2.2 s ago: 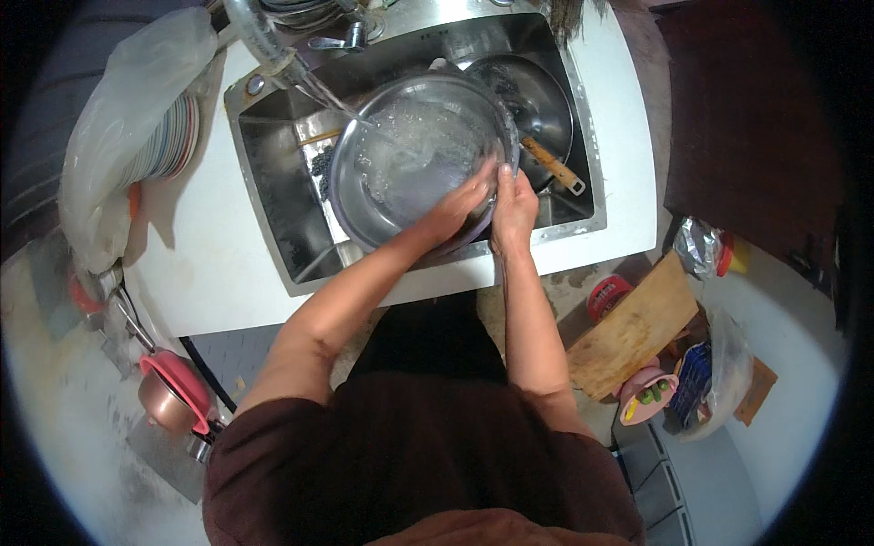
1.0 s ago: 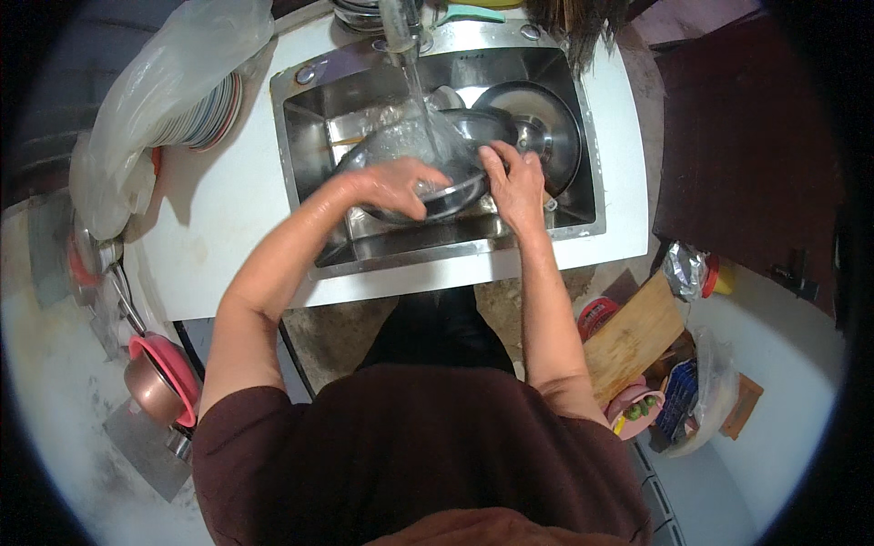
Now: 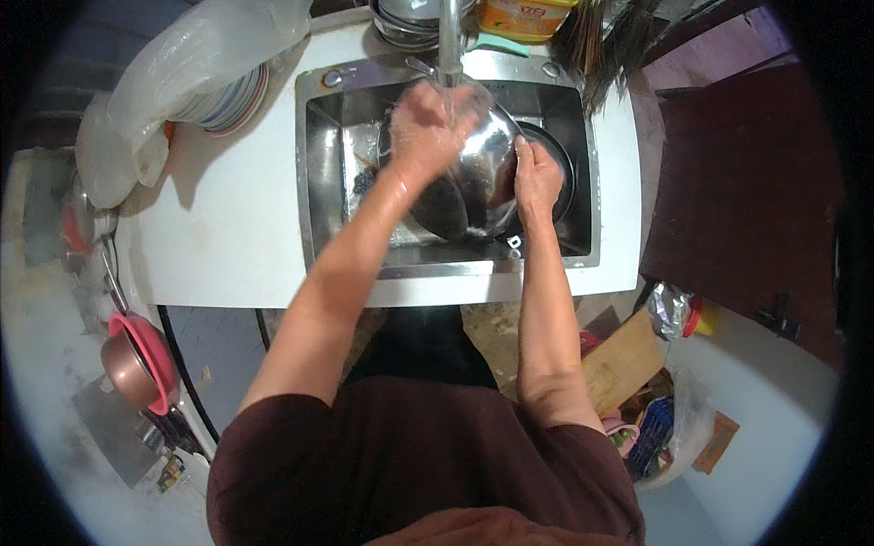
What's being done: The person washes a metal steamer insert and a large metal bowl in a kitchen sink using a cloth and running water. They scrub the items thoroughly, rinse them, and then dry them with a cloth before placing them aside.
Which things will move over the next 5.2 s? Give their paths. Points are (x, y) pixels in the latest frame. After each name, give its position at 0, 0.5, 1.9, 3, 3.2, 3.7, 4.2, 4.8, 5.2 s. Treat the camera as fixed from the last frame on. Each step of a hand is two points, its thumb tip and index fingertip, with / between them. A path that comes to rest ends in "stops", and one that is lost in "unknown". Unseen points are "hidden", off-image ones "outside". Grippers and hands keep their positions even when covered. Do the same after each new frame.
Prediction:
large stainless steel bowl: (457, 164) (460, 168) (418, 171) (429, 186) (429, 186) (429, 186) (429, 186) hidden hidden
chrome faucet lever: (421, 67) (421, 67) (421, 67) (421, 67) (421, 67) (442, 64) hidden hidden hidden
left hand: (477, 124)/(467, 106) (400, 191)/(427, 192) (335, 171)/(335, 164) (431, 108)/(419, 107) (412, 56)/(415, 58) (422, 60)/(408, 42) (428, 103)/(428, 73) (546, 279)/(554, 267) (490, 323)/(487, 311)
right hand: (520, 142)/(520, 159) (536, 161)/(528, 175) (410, 240)/(422, 236) (419, 128)/(416, 130) (426, 175)/(433, 169) (421, 193)/(428, 179) (496, 308)/(503, 295) (453, 473)/(459, 471) (426, 471)/(425, 468)

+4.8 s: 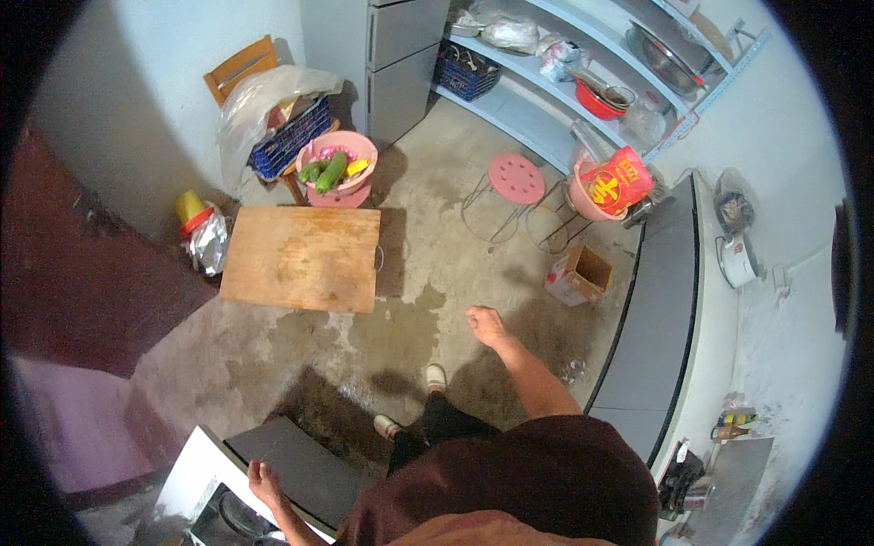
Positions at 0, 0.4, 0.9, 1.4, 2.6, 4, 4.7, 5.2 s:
perforated metal steamer insert: (464, 27) (464, 27) (464, 27) (464, 27) (464, 27) (463, 21) (458, 36) (492, 58)
white cloth: (466, 19) (466, 19) (466, 19) (466, 19) (466, 19) (466, 19) (466, 34) (498, 59)
left hand: (263, 465)/(256, 459) (327, 453)/(326, 454) (368, 359)/(365, 364) (371, 224)/(364, 231) (390, 111)/(385, 110) (446, 35)/(444, 41) (443, 46)/(443, 52) (464, 75)/(462, 78)
right hand: (473, 318)/(468, 313) (506, 314)/(506, 314) (517, 283)/(515, 288) (542, 278)/(544, 283) (501, 80)/(503, 80) (516, 101)/(517, 104) (492, 99)/(494, 102) (507, 91)/(511, 96)

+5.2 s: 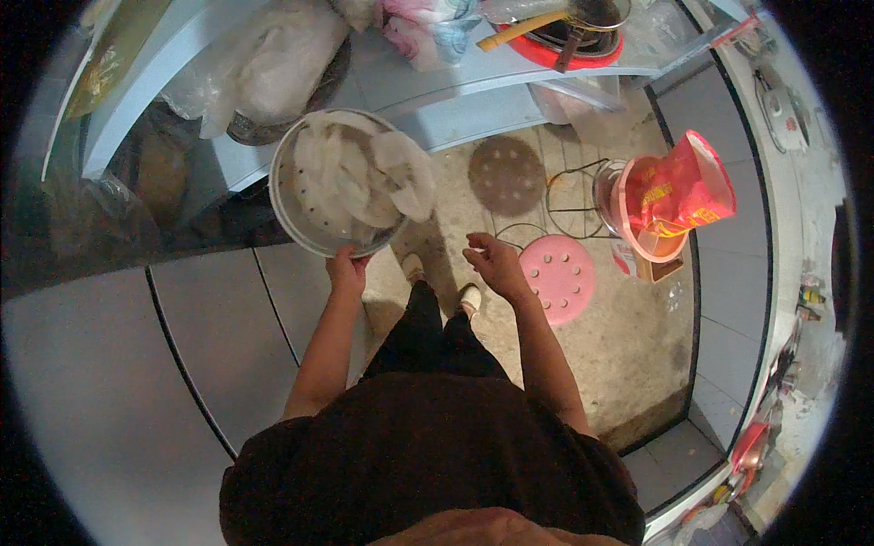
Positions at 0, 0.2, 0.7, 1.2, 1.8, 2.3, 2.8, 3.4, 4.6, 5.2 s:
perforated metal steamer insert: (344, 183) (411, 181) (543, 173) (541, 208) (460, 202) (531, 195) (552, 233) (597, 268) (674, 444) (690, 403)
white cloth: (358, 177) (427, 178) (554, 185) (543, 223) (479, 209) (452, 161) (438, 111) (561, 11) (591, 22) (591, 22)
left hand: (348, 245)/(345, 238) (382, 247)/(379, 235) (465, 226)/(456, 203) (474, 228)/(460, 191) (479, 241)/(479, 190) (455, 167)/(455, 151) (423, 112)/(424, 101) outside (544, 287)/(538, 268) (616, 337)/(612, 319)
right hand: (467, 254)/(471, 237) (487, 239)/(488, 222) (620, 264)/(595, 236) (547, 276)/(554, 259) (493, 273)/(532, 242) (535, 269)/(547, 255) (549, 303)/(556, 293) (563, 337)/(563, 329) (619, 466)/(622, 456) (648, 437)/(645, 432)

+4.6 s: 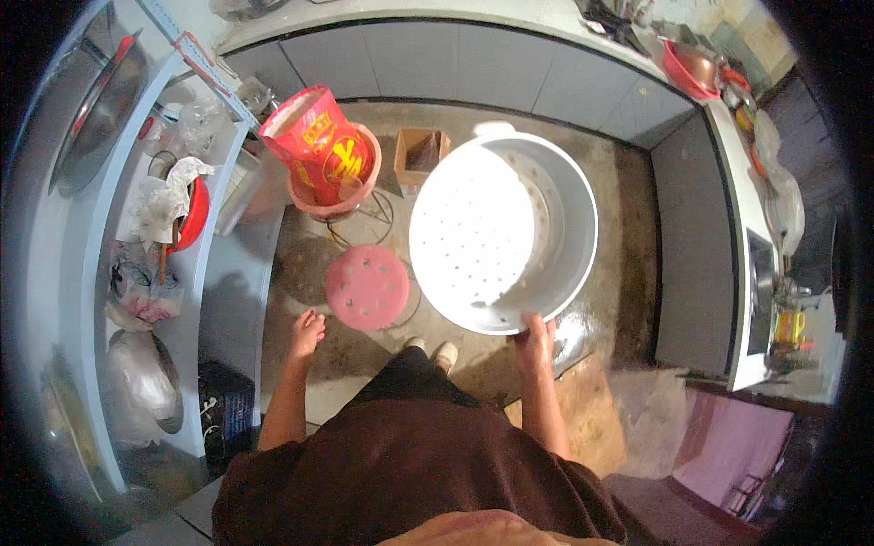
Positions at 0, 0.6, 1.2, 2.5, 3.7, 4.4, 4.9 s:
perforated metal steamer insert: (503, 232) (515, 191) (576, 132) (701, 155) (734, 160) stops
left hand: (320, 316)/(314, 309) (392, 263)/(388, 256) (484, 112)/(480, 105) (622, 96)/(618, 98) (683, 85)/(682, 91) (690, 84)/(695, 88) (688, 67)/(688, 68)
right hand: (529, 312)/(531, 298) (553, 242)/(554, 242) (603, 181)/(598, 188) (703, 184)/(699, 187) (740, 184)/(736, 186) stops

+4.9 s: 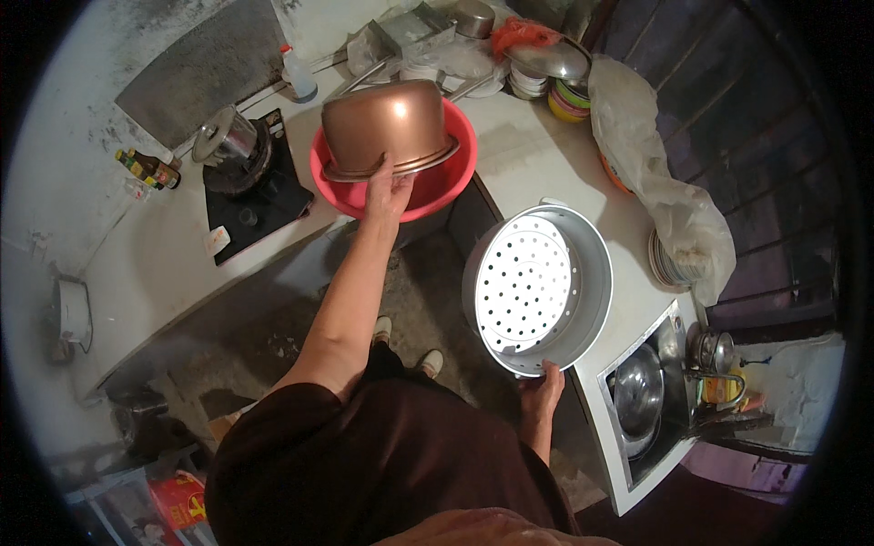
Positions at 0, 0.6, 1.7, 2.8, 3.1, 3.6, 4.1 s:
perforated metal steamer insert: (539, 289) (583, 270) (322, 183) (143, 265) (139, 268) (138, 268) (155, 257)
copper-colored inner pot: (388, 131) (326, 161) (139, 292) (128, 322) stops
left hand: (384, 152)/(390, 145) (289, 220)/(298, 182) (184, 321)/(184, 314) (140, 326)/(140, 320) (127, 310)/(131, 300) (129, 311)/(129, 303) (138, 326)/(132, 314)
right hand: (547, 361)/(544, 354) (576, 344)/(569, 343) (389, 247)/(396, 250) (163, 243)/(177, 250) (163, 244)/(178, 249) (161, 248)/(176, 255) (205, 279)/(215, 260)

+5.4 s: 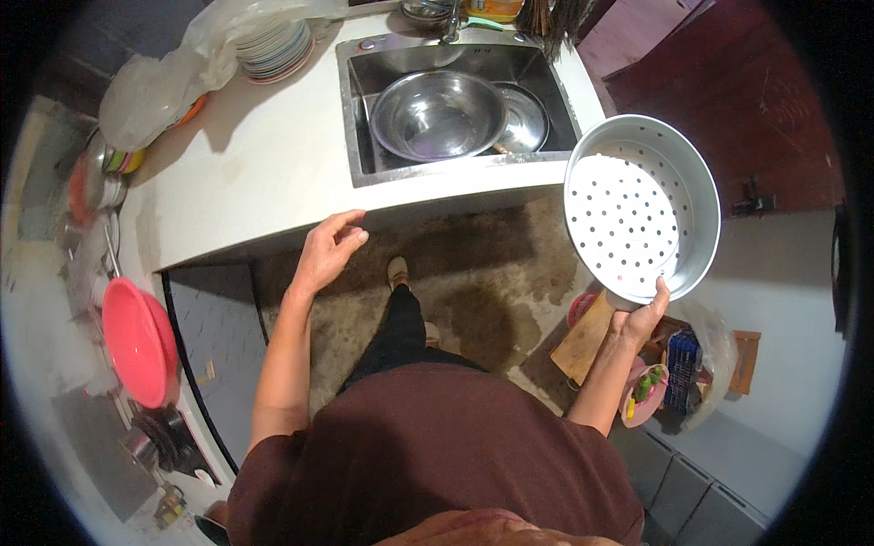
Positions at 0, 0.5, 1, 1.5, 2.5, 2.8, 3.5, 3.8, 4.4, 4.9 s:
large stainless steel bowl: (437, 116) (437, 116) (439, 121) (455, 105) (477, 107) (548, 94) stops
perforated metal steamer insert: (642, 209) (644, 173) (642, 131) (627, 121) (567, 93) (546, 102) (495, 94) (471, 101) (476, 97) (466, 96)
gray-brown dishcloth: hidden hidden hidden hidden (416, 101) (416, 101) (437, 91) (420, 106) (469, 121) (475, 88)
left hand: (364, 234)/(362, 213) (401, 156)/(400, 148) (407, 155)/(401, 142) (392, 156)/(368, 152) (427, 143)/(426, 136) (434, 144)/(425, 136) (423, 60)/(424, 64) (449, 112)/(422, 92) (469, 152)/(466, 149) (498, 113)/(491, 93)
right hand: (660, 279)/(662, 259) (671, 236)/(673, 229) (677, 176)/(675, 172) (668, 160)/(664, 158) (615, 118)/(621, 117) (599, 126)/(600, 125) (542, 114)/(552, 111) (515, 118)/(531, 112) (530, 102)/(533, 102) (521, 103)/(525, 102)

